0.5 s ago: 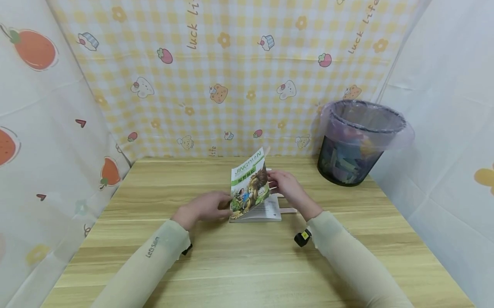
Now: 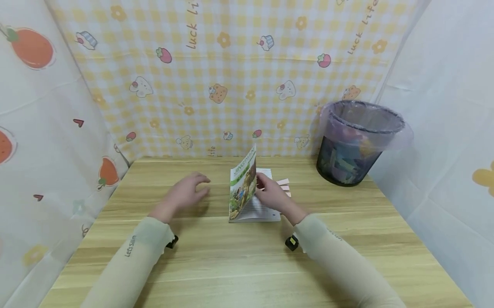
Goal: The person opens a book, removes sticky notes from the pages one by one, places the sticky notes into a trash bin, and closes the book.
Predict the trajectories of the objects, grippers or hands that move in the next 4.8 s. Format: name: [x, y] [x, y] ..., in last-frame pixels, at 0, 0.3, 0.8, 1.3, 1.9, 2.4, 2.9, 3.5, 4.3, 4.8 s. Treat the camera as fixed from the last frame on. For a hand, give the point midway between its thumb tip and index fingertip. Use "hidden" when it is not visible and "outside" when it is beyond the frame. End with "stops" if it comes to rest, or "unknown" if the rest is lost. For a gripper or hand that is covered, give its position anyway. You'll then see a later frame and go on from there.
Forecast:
green and white illustrated book: [252, 193] [251, 192] [247, 194] [237, 191] [234, 192] stops
left hand: [207, 186] [195, 168] [196, 154] [217, 165] [204, 174] [192, 189] [196, 179] [202, 174] [213, 184] [226, 199]
right hand: [247, 182] [237, 192] [232, 195] [227, 200] [224, 201] [224, 200] [225, 201] [239, 195] [271, 180] [253, 187]

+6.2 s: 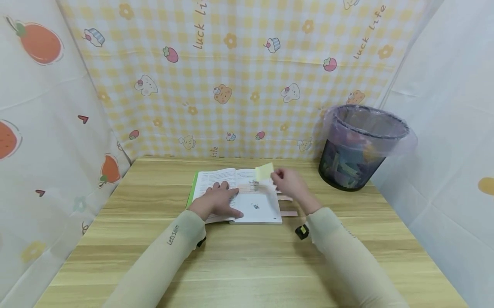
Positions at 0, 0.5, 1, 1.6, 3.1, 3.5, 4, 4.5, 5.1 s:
yellow square sticky note: [264, 172] [333, 118] [365, 128] hidden hidden hidden hidden hidden hidden
pink sticky tab: [282, 181] [282, 181] [282, 181] [282, 181] [280, 181] [281, 180] [286, 168] [313, 133] [363, 115]
right hand: [270, 176] [341, 124] [382, 120] [326, 132] [286, 184] [287, 183] [295, 171] [318, 134] [373, 122]

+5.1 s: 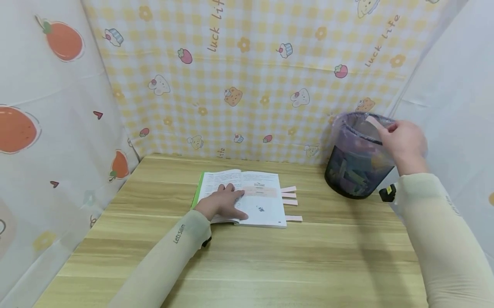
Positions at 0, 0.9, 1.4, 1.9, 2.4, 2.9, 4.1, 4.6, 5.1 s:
left hand: [244, 205] [243, 205] [244, 204] [244, 205] [244, 205] [244, 204] [191, 181] [223, 186] [238, 196]
right hand: [384, 129] [311, 165] [281, 201] [275, 198] [274, 195] [271, 177] [229, 206] stops

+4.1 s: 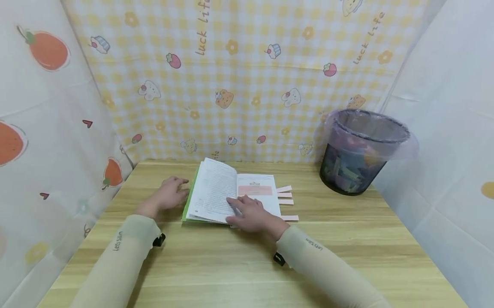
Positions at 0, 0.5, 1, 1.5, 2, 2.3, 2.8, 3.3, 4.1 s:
left hand: [185, 185] [217, 189] [232, 199] unknown
right hand: [223, 209] [221, 212] [221, 212] [251, 200] [266, 200] [266, 194] [260, 178] [243, 196] [222, 210]

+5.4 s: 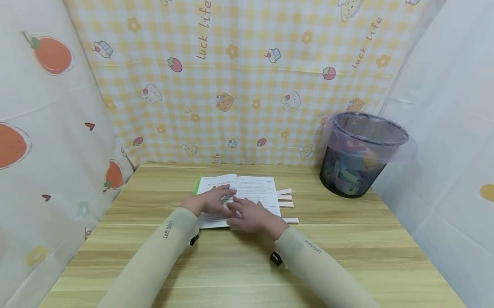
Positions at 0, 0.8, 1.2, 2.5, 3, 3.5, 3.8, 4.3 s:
right hand: [224, 212] [267, 207] [267, 203] unknown

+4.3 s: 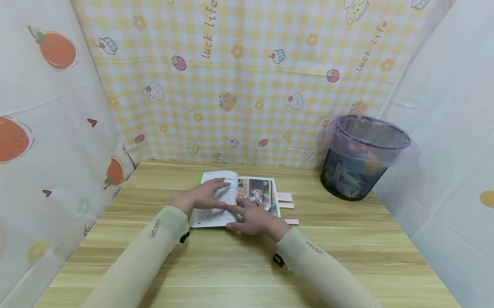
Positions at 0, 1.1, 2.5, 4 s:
right hand: [221, 215] [261, 204] [262, 188] [222, 215]

